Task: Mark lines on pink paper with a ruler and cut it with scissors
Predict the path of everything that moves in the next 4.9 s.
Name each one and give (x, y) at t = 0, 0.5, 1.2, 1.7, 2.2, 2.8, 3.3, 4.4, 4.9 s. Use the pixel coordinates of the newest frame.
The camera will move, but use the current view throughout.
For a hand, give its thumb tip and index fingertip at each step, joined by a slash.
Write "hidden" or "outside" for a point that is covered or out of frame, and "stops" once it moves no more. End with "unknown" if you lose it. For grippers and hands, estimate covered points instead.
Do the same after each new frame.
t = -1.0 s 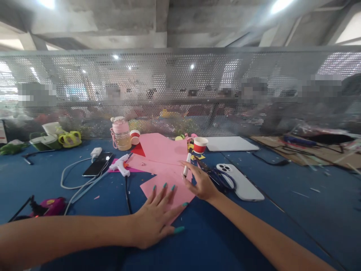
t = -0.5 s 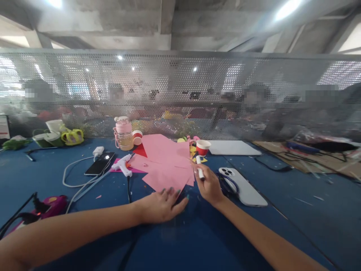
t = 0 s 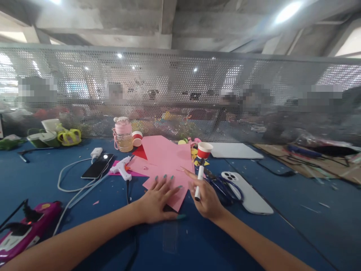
white marker pen: (200, 182) (190, 196) (182, 201) (188, 149) hidden hidden hidden hidden hidden
small pink paper sheet: (168, 188) (162, 178) (157, 174) (158, 178) (159, 177) (158, 177) (161, 181) stops
clear plastic ruler: (170, 230) (170, 230) (171, 211) (173, 218) stops
green and yellow paper craft: (183, 142) (183, 142) (183, 142) (183, 142) (184, 135) (184, 125) (182, 151) (176, 153) (178, 152)
black marker cap: (202, 163) (200, 178) (187, 182) hidden hidden hidden hidden hidden hidden
left hand: (179, 219)/(181, 188) (166, 195)/(173, 181) (159, 188)/(169, 179) (169, 195)/(177, 182) (170, 197)/(173, 183) (171, 195)/(173, 182) (157, 158)/(156, 145) (153, 153)/(157, 162) (152, 155)/(157, 159)
right hand: (192, 187)/(188, 187) (176, 205)/(177, 202) (164, 222)/(170, 197) (183, 156)/(180, 151) unknown

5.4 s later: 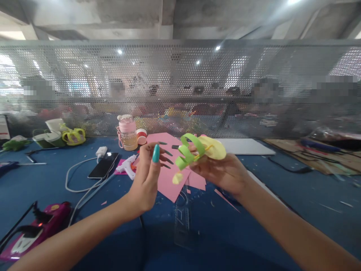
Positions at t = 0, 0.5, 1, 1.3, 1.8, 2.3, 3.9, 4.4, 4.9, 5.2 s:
white marker pen: hidden (213, 134) (208, 149) (204, 158) (207, 189) (211, 191) hidden outside (277, 168) (229, 181)
small pink paper sheet: (171, 182) (166, 181) (167, 180) (166, 178) (167, 178) (170, 179) (178, 176) (179, 175) (186, 181) (185, 181)
clear plastic ruler: (182, 217) (182, 217) (182, 217) (182, 217) (182, 217) (182, 217) hidden (186, 231) (230, 157) (197, 170)
green and yellow paper craft: (196, 152) (197, 148) (181, 137) (179, 142) stops
black marker cap: hidden hidden hidden (206, 144) (194, 168) (203, 168) hidden (237, 248) (299, 139) (233, 158)
left hand: (158, 155)/(164, 149) (184, 212)/(182, 182) (183, 207)/(180, 180) (185, 212)/(178, 178) (180, 203)/(177, 180) (177, 200)/(179, 179) (168, 174)/(163, 167) (171, 177)/(164, 172) (177, 189)/(179, 183) (179, 200)/(189, 193)
right hand: (201, 147)/(198, 146) (197, 136)/(207, 136) (182, 137)/(187, 133) (191, 164)/(197, 164) (201, 194)/(193, 195) (204, 191)/(203, 197) unknown

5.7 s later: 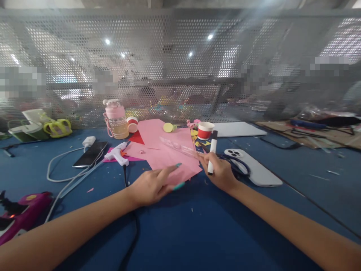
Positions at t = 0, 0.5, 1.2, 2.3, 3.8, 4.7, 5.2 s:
white marker pen: (212, 155) (220, 154) (219, 157) (242, 144) (209, 193) (218, 169) (201, 171)
small pink paper sheet: (174, 167) (172, 173) (174, 181) (164, 167) (166, 178) (168, 183) (168, 183)
clear plastic ruler: (182, 148) (186, 149) (186, 149) (204, 140) (173, 169) (175, 170) (177, 179)
black marker cap: (214, 135) (222, 133) (219, 133) (251, 125) (175, 188) (163, 166) (170, 182)
left hand: (173, 185)/(178, 166) (183, 198)/(180, 171) (181, 202)/(186, 175) (162, 176)/(173, 164) (180, 190)/(183, 189) (172, 171)/(169, 159) (184, 200)/(175, 168)
right hand: (199, 157)/(203, 166) (206, 157)/(207, 165) (205, 160)/(205, 168) (224, 145)/(227, 153) (203, 198)/(210, 219) (203, 161)/(203, 174) (190, 192)/(187, 173)

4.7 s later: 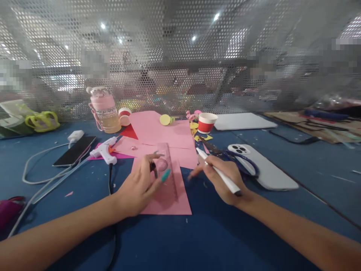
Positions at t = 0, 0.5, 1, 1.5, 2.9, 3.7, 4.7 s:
white marker pen: (219, 172) (198, 172) (202, 167) (219, 164) stops
clear plastic ruler: (167, 172) (170, 181) (172, 182) (171, 183) (173, 183) hidden (173, 183)
black marker cap: (153, 167) (162, 184) (163, 187) (163, 187) (163, 187) hidden (163, 187)
left hand: (163, 174)/(160, 159) (177, 207)/(168, 168) (180, 215)/(168, 166) (183, 220)/(174, 166) (179, 228)/(173, 176) unknown
right hand: (201, 163)/(200, 178) (185, 197)/(183, 173) (193, 179)/(197, 172) (213, 166)/(206, 166) stops

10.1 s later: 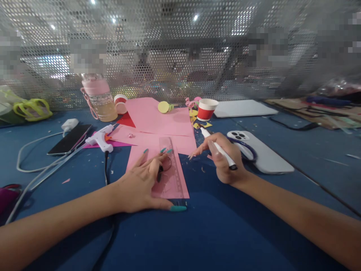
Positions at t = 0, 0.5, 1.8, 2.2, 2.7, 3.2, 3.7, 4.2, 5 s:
white marker pen: (218, 148) (224, 146) (189, 133) (188, 134) (188, 136) (189, 144) (199, 162) (214, 192) (198, 134)
left hand: (180, 211)/(171, 162) (180, 211)/(172, 160) (179, 211)/(170, 156) (180, 212)/(171, 155) (180, 210)/(171, 157) (179, 210)/(171, 163) (177, 207)/(171, 159) (174, 205)/(172, 155) (179, 213)/(170, 156)
right hand: (209, 150)/(204, 151) (224, 144)/(206, 144) (175, 132)/(185, 139) (174, 132)/(184, 139) (174, 134)/(184, 142) (173, 142)/(186, 150) (178, 158)/(194, 169) (187, 186)/(206, 202) (186, 126)/(189, 135)

